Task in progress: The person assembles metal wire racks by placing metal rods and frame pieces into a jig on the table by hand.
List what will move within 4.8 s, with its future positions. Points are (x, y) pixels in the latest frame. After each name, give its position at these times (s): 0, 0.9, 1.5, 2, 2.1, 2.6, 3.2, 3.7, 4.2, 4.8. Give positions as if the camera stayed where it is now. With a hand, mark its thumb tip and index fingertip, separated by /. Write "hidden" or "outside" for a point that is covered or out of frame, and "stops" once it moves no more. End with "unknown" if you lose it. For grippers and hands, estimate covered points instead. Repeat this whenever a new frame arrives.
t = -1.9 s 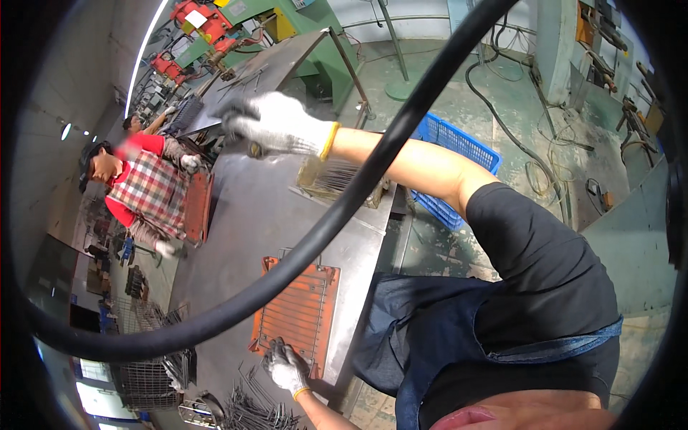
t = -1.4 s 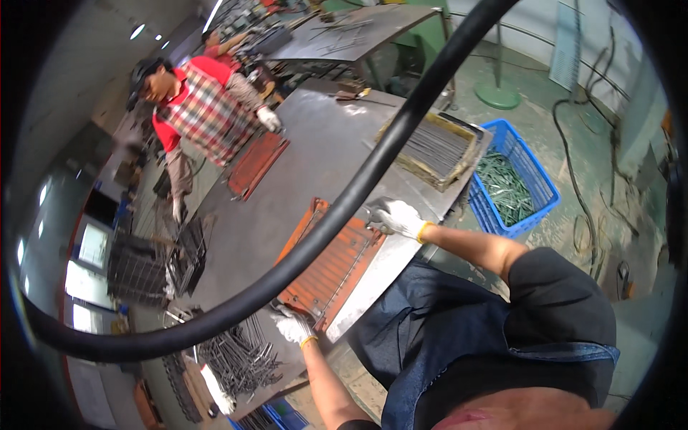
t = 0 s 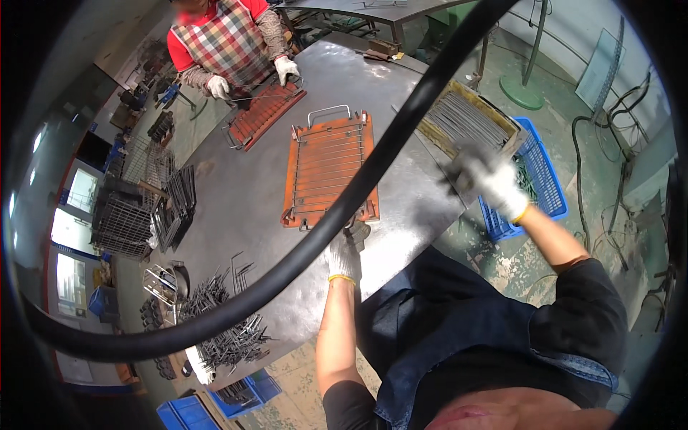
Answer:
orange rack jig: (330, 172) (344, 118) stops
left hand: (336, 218)/(347, 219) (361, 146)/(375, 146) (326, 237)/(327, 230) (338, 296)/(318, 288) (330, 294)/(304, 290) unknown
right hand: (477, 180)/(467, 163) (427, 223)/(413, 208) (424, 218)/(412, 205) (388, 221)/(382, 217) (367, 233)/(360, 231) (331, 256)/(324, 254) (346, 241)/(337, 238) (375, 207)/(373, 204) (394, 177)/(389, 173) (386, 172)/(382, 169)

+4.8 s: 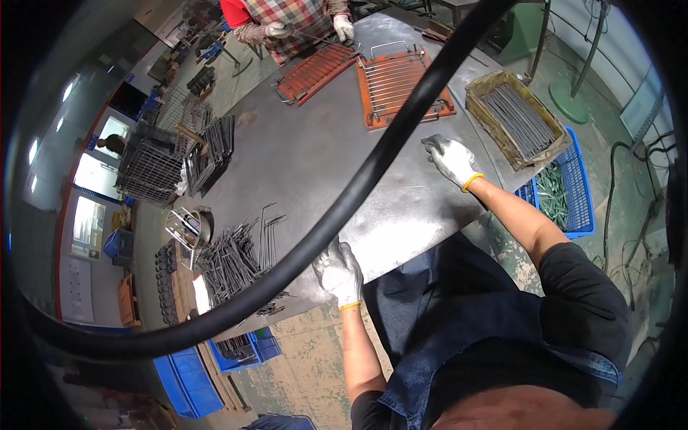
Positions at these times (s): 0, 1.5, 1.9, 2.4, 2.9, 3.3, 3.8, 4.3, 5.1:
orange rack jig: (316, 73) (316, 73) (316, 73) (316, 73) (293, 141) (360, 170) (383, 199) (369, 201) (357, 201)
bundle of straight metal rods: hidden hidden hidden hidden hidden hidden (499, 110) (510, 100) (514, 90)
left hand: (343, 247)/(336, 238) (342, 247)/(336, 237) (341, 245)/(334, 235) (305, 196)/(293, 201) (298, 180)/(299, 191) (328, 230)/(307, 238) (325, 261)/(307, 253) (302, 242)/(297, 238) (291, 237)/(279, 232)
right hand: (432, 148)/(427, 145) (432, 149)/(426, 144) (430, 147)/(427, 142) (431, 150)/(425, 146) (430, 157)/(424, 148) (462, 131)/(456, 116) (501, 121)/(503, 119) (503, 105)/(505, 112) (509, 95)/(511, 100)

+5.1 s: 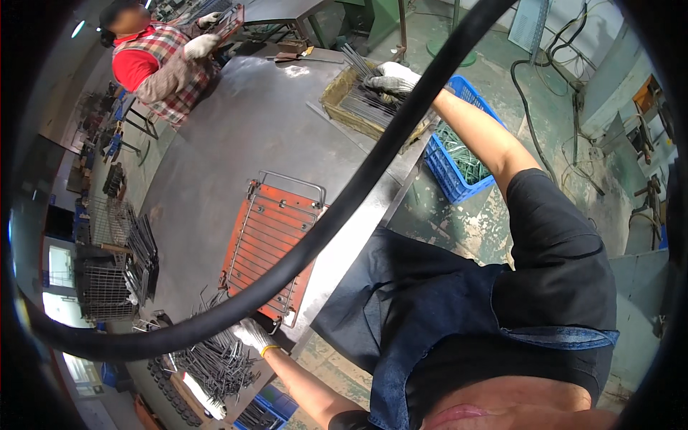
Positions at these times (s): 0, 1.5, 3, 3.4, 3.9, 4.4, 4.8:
bundle of straight metal rods: (371, 75) (373, 74) (314, 225) (333, 223) (332, 221) (333, 220) (346, 208)
left hand: (234, 309)/(224, 308) (235, 299)/(232, 299) (357, 296)/(356, 293) (386, 293)/(380, 290) (396, 306)/(390, 302) (396, 317)/(384, 314) (366, 297)/(352, 292)
right hand: (366, 84)/(373, 85) (370, 55)/(360, 52) (324, 246)/(330, 247) (335, 240)/(329, 236) (335, 244)/(333, 245) (335, 240)/(331, 236) (337, 245)/(331, 247)

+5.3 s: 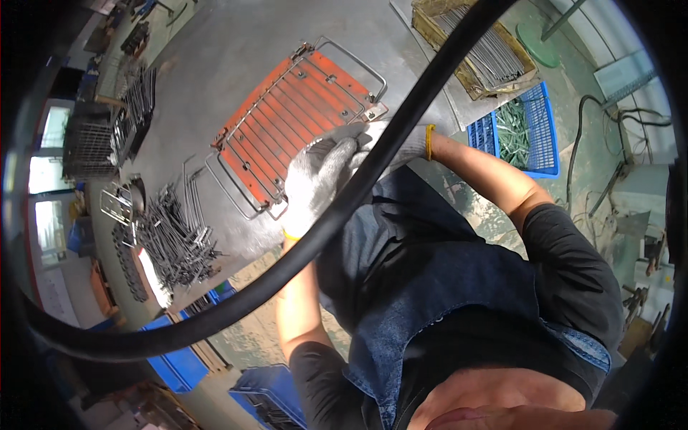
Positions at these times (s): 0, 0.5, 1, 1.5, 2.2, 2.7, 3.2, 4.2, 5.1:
bundle of straight metal rods: (349, 150) (324, 147) (329, 145) (330, 150) (352, 156) (313, 125) (312, 100) (324, 115) (306, 116)
left hand: (350, 145)/(352, 137) (338, 141)/(335, 127) (344, 139)/(344, 117) (332, 136)/(336, 126) (357, 172)/(361, 155) (316, 116)/(327, 114) (298, 88)/(308, 100) (323, 88)/(310, 68) (318, 121)/(314, 93)
right hand: (360, 173)/(348, 155) (346, 161)/(340, 147) (351, 158)/(340, 141) (351, 162)/(345, 147) (363, 174)/(351, 158) (344, 159)/(335, 160) (316, 121)/(308, 129) (332, 146)/(322, 149) (360, 94)/(362, 73)

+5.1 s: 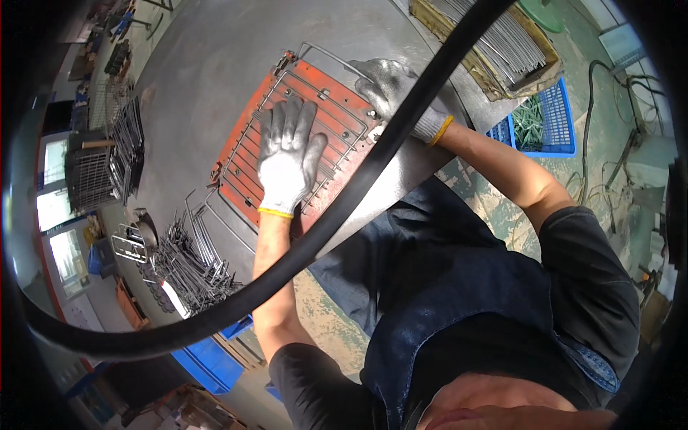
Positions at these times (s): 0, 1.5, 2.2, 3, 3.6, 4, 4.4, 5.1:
bundle of straight metal rods: (306, 145) (290, 159) (277, 166) stops
bent metal rod: hidden hidden hidden (176, 257) (344, 129) (341, 116) (342, 118) hidden
left hand: (321, 142)/(311, 111) (293, 166)/(271, 138) (181, 279)/(182, 274) (160, 251)/(167, 246) (319, 111)/(334, 117) (332, 99)/(302, 81) (334, 99)/(317, 84) (261, 135)/(240, 127)
right hand: (364, 100)/(363, 74) (382, 89)/(372, 75) (374, 72)/(369, 57) (392, 81)/(383, 60) (366, 163)/(360, 144) (376, 158)/(355, 133) (370, 126)/(374, 106) (411, 77)/(396, 66)

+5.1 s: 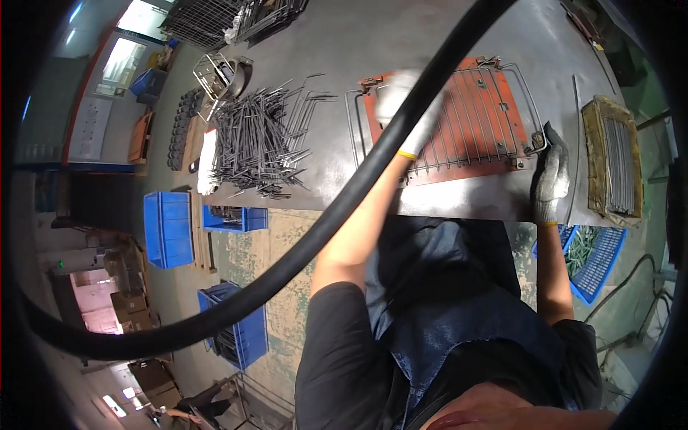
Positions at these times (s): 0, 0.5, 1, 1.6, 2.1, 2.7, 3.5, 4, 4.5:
orange rack jig: (449, 125) (449, 125) (449, 125) (449, 125) (449, 125) (449, 125) (449, 125) (447, 118) (484, 44)
bundle of straight metal rods: (454, 125) (454, 125) (454, 125) (454, 125) (454, 125) (454, 125) (454, 125) (450, 116) (488, 40)
bent metal rod: hidden hidden (254, 122) (299, 118) (401, 149) (397, 148) (396, 130) hidden hidden
left hand: (440, 87)/(426, 67) (263, 128)/(259, 134) (258, 129)/(256, 131) (275, 91)/(291, 99) (405, 120)/(386, 107) (407, 130)/(402, 109) (406, 128)/(395, 115) (367, 151)/(374, 164) (484, 79)/(493, 99)
right hand: (557, 147)/(550, 132) (548, 145)/(543, 131) (547, 146)/(543, 128) (501, 176)/(496, 154) (409, 185)/(402, 163) (401, 188)/(395, 172) (393, 97)/(387, 80) (497, 210)/(494, 188) (501, 203)/(501, 182)

